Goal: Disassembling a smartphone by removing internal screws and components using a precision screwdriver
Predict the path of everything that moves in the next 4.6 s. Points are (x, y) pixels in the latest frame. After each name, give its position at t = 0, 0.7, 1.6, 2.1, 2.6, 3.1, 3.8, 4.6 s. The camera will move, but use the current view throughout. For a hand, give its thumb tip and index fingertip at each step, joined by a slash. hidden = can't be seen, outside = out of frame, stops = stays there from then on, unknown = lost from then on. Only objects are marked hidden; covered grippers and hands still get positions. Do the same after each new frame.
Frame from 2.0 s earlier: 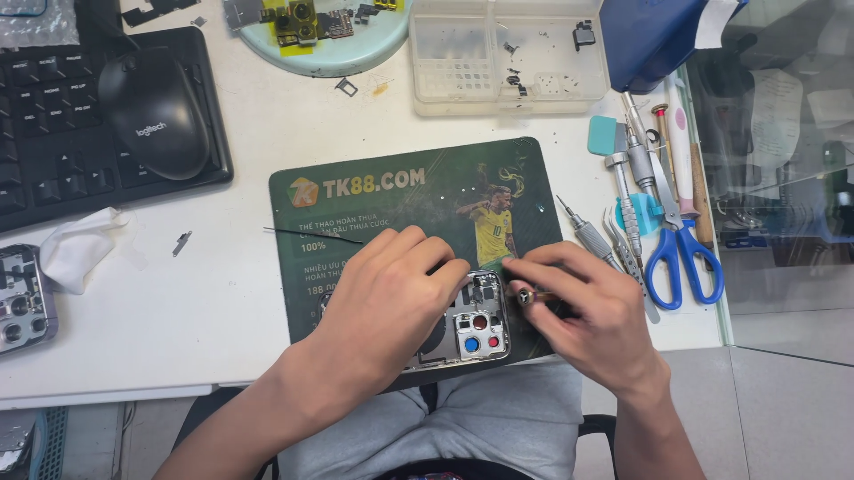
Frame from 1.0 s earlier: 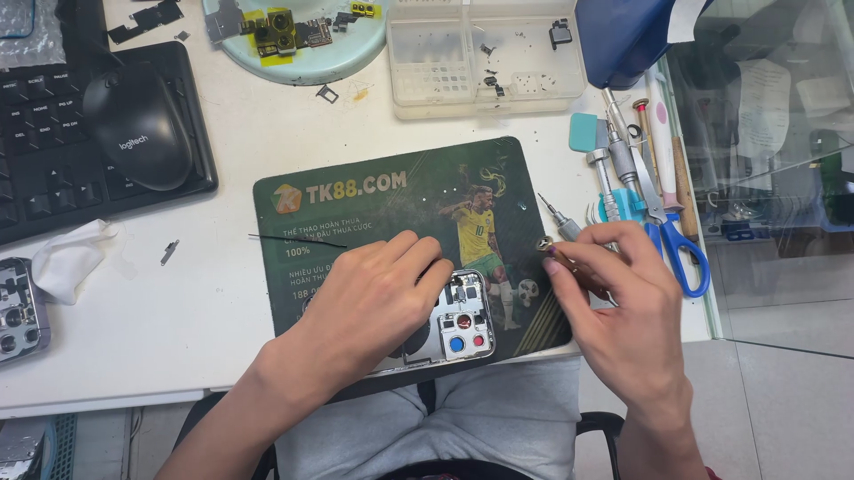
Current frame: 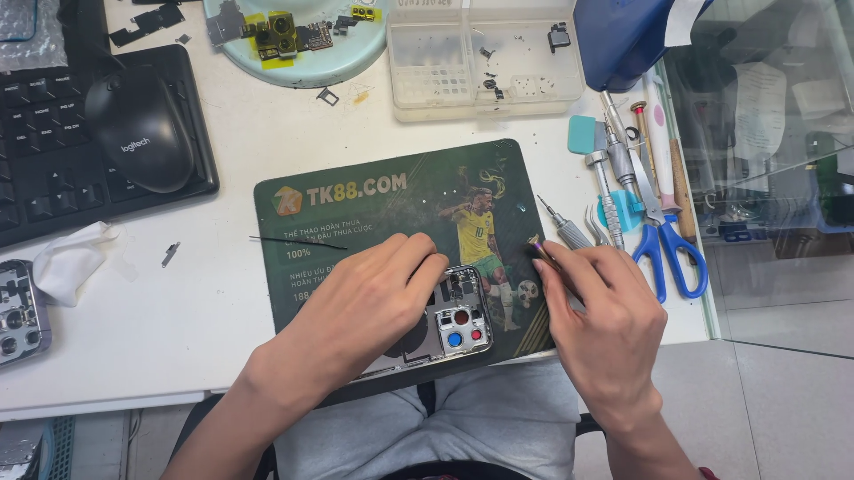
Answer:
open smartphone housing with red and blue lens caps: (400, 323) (397, 320) (394, 322) (393, 325) (391, 329) (391, 329) (379, 331) (397, 317)
silver precision screwdriver: (574, 237) (597, 236) (589, 224) (632, 75) outside (472, 3) (490, 200) (513, 273)
left hand: (382, 275)/(424, 276) (393, 261)/(412, 288) (386, 268)/(372, 274) (396, 254)/(379, 261) (392, 253)/(375, 260) (390, 251)/(373, 260) (438, 285)/(417, 253) (456, 317)/(442, 318)
right hand: (542, 258)/(547, 247) (588, 220)/(594, 209) (579, 216)/(591, 207) (556, 81)/(611, 50) (478, 4)/outside (468, 35)/outside (477, 200)/(514, 119) (507, 267)/(543, 214)

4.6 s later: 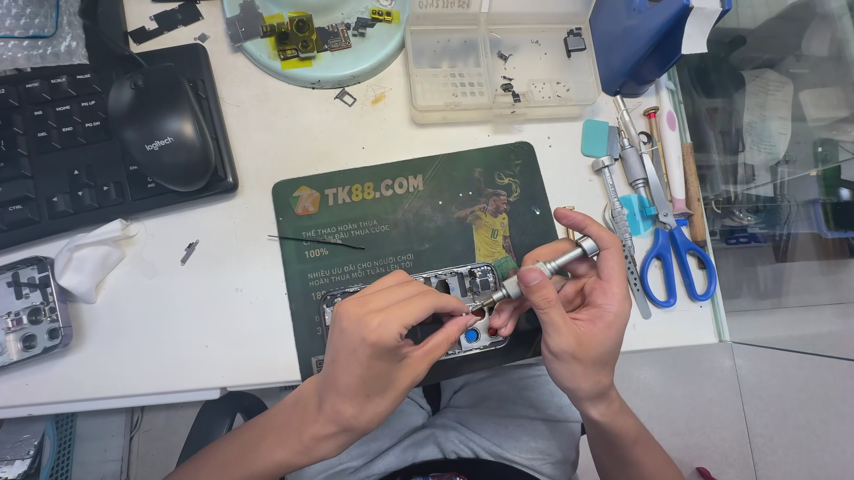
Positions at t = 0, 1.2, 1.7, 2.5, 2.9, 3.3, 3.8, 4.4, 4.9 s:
silver precision screwdriver: (539, 273) (538, 274) (541, 275) (537, 277) (547, 281) (599, 298) (558, 326) (549, 336) (578, 326)
left hand: (475, 315)/(461, 316) (466, 309)/(460, 312) (466, 310)/(458, 313) (463, 307)/(458, 315) (474, 321)/(462, 308) (466, 383)/(452, 261) (473, 347)/(458, 254) (473, 345)/(453, 257) (460, 274)/(449, 266)
right hand: (525, 268)/(560, 216) (522, 273)/(560, 222) (526, 270)/(565, 220) (524, 273)/(563, 223) (538, 277)/(579, 229) (581, 291)/(645, 297) (538, 321)/(587, 322) (535, 338)/(573, 333) (570, 325)/(616, 321)

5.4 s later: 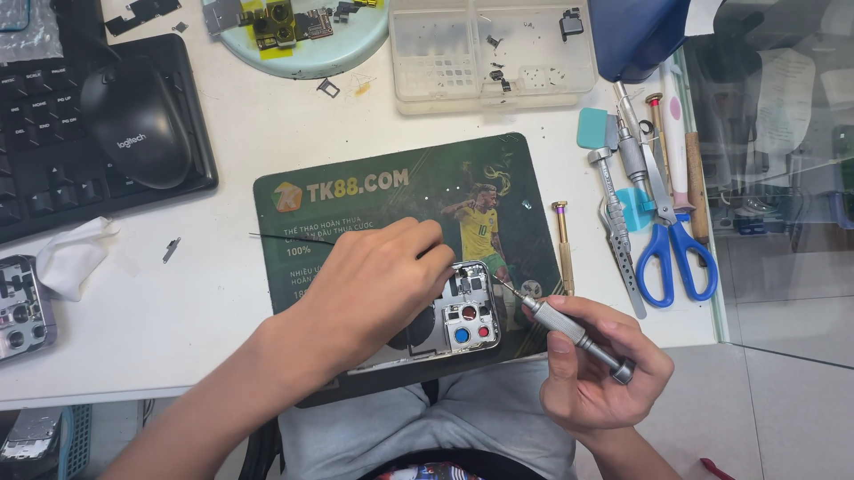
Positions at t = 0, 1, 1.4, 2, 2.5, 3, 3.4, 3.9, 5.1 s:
open smartphone housing with red and blue lens caps: (408, 317) (413, 309) (422, 313) (420, 324) (422, 324) (422, 324) (421, 324) (423, 324) (430, 321)
silver precision screwdriver: (571, 332) (553, 347) (541, 314) (509, 302) (496, 295) (496, 293) (494, 292) (494, 291) (491, 279)
left hand: (427, 265)/(414, 274) (448, 246)/(455, 245) (433, 242)/(452, 234) (440, 248)/(459, 239) (442, 249)/(459, 243) (442, 249)/(461, 245) (440, 247)/(461, 245) stops
right hand: (561, 331)/(610, 324) (546, 342)/(587, 345) (527, 308)/(564, 306) (494, 301)/(512, 294) (483, 295)/(501, 287) (485, 295)/(503, 287) (485, 293)/(503, 283) (484, 288)/(498, 280) (494, 288)/(497, 270)

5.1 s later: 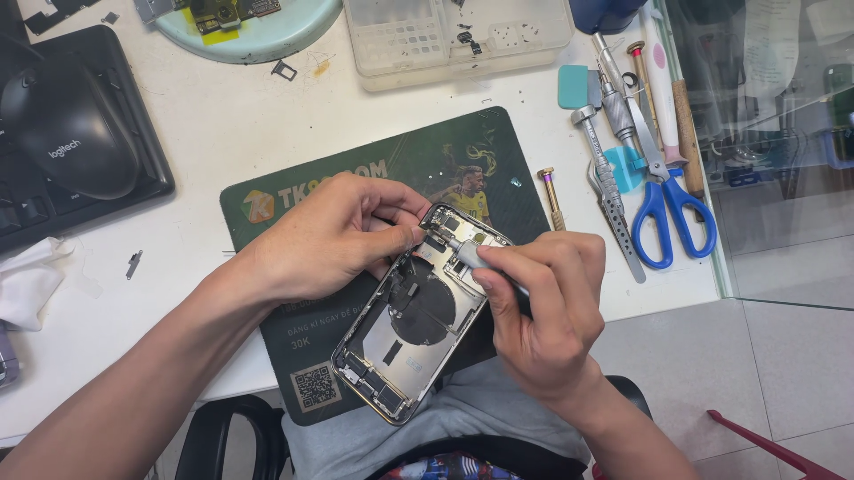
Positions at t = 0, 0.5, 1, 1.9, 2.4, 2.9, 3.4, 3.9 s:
right hand: (485, 270)/(487, 251) (484, 268)/(482, 251) (494, 260)/(482, 243) (485, 265)/(475, 239) (481, 262)/(470, 239) (486, 271)/(479, 230) (482, 265)/(478, 227) (492, 252)/(475, 228)

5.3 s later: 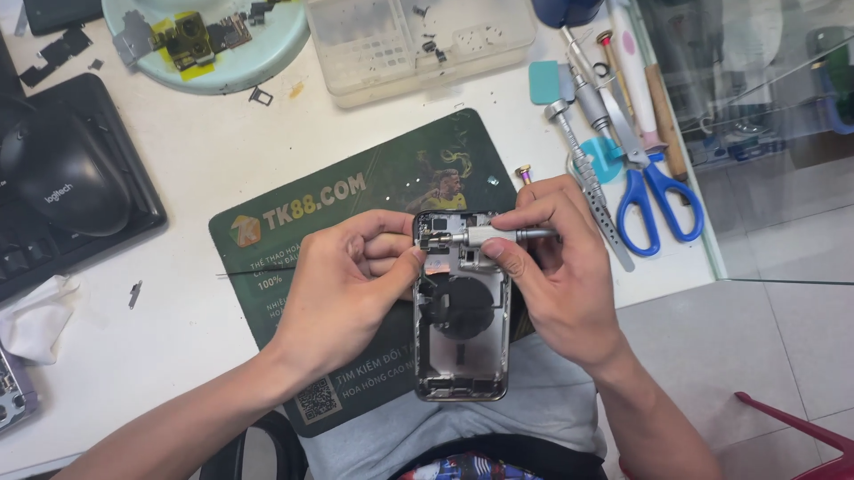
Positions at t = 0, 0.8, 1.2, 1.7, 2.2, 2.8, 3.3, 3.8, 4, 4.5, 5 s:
open smartphone housing with red and blue lens caps: (462, 307) (460, 303) (459, 303) (463, 304) (462, 303) (464, 299) (457, 315) (470, 331) (481, 328) (477, 371) (476, 371)
silver precision screwdriver: (496, 236) (488, 235) (492, 235) (493, 241) (496, 241) (514, 238) (597, 272) (559, 385) (539, 377) (549, 384) (549, 382)
left hand: (422, 253)/(428, 241) (418, 253)/(431, 238) (418, 254)/(430, 238) (420, 257)/(431, 236) (423, 260)/(431, 235) (420, 252)/(429, 232) (414, 286)/(402, 255) (422, 313)/(410, 249) (425, 321)/(417, 259) (439, 387)/(420, 305) (435, 404)/(405, 349)
right hand: (489, 238)/(499, 228) (479, 234)/(485, 228) (486, 235)/(501, 227) (481, 236)/(495, 238) (482, 246)/(500, 234) (497, 239)/(521, 226) (578, 307)/(608, 306) (467, 443)/(569, 290) (469, 396)/(537, 295) (508, 452)/(490, 321) (500, 449)/(489, 321)

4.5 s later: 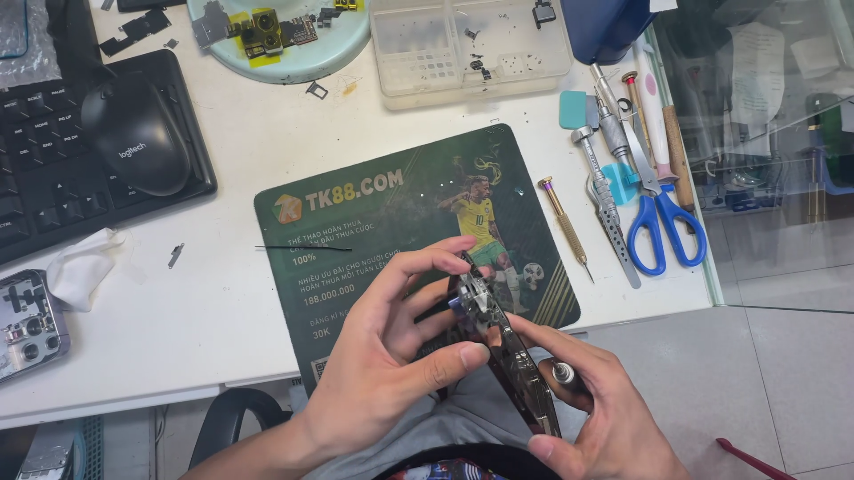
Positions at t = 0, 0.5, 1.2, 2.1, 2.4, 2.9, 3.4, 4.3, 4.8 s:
open smartphone housing with red and blue lens caps: (503, 349) (499, 352) (500, 350) (500, 356) (492, 363) (434, 312) (422, 292) stops
silver precision screwdriver: (563, 375) (560, 377) (564, 378) (602, 351) (595, 337) (571, 302) (585, 264) outside outside
left hand: (480, 348)/(467, 276) (473, 365)/(450, 313) (470, 366)/(484, 281) (482, 348)/(511, 313) (477, 344)/(503, 305) (473, 397)/(441, 227) (433, 345)/(428, 220) (445, 331)/(432, 244) (442, 333)/(429, 246)
right hand: (524, 428)/(507, 317) (510, 434)/(505, 317) (509, 430)/(516, 314) (525, 356)/(566, 264) (529, 323)/(549, 262) (513, 295)/(517, 296) (585, 296)/(574, 247) outside outside

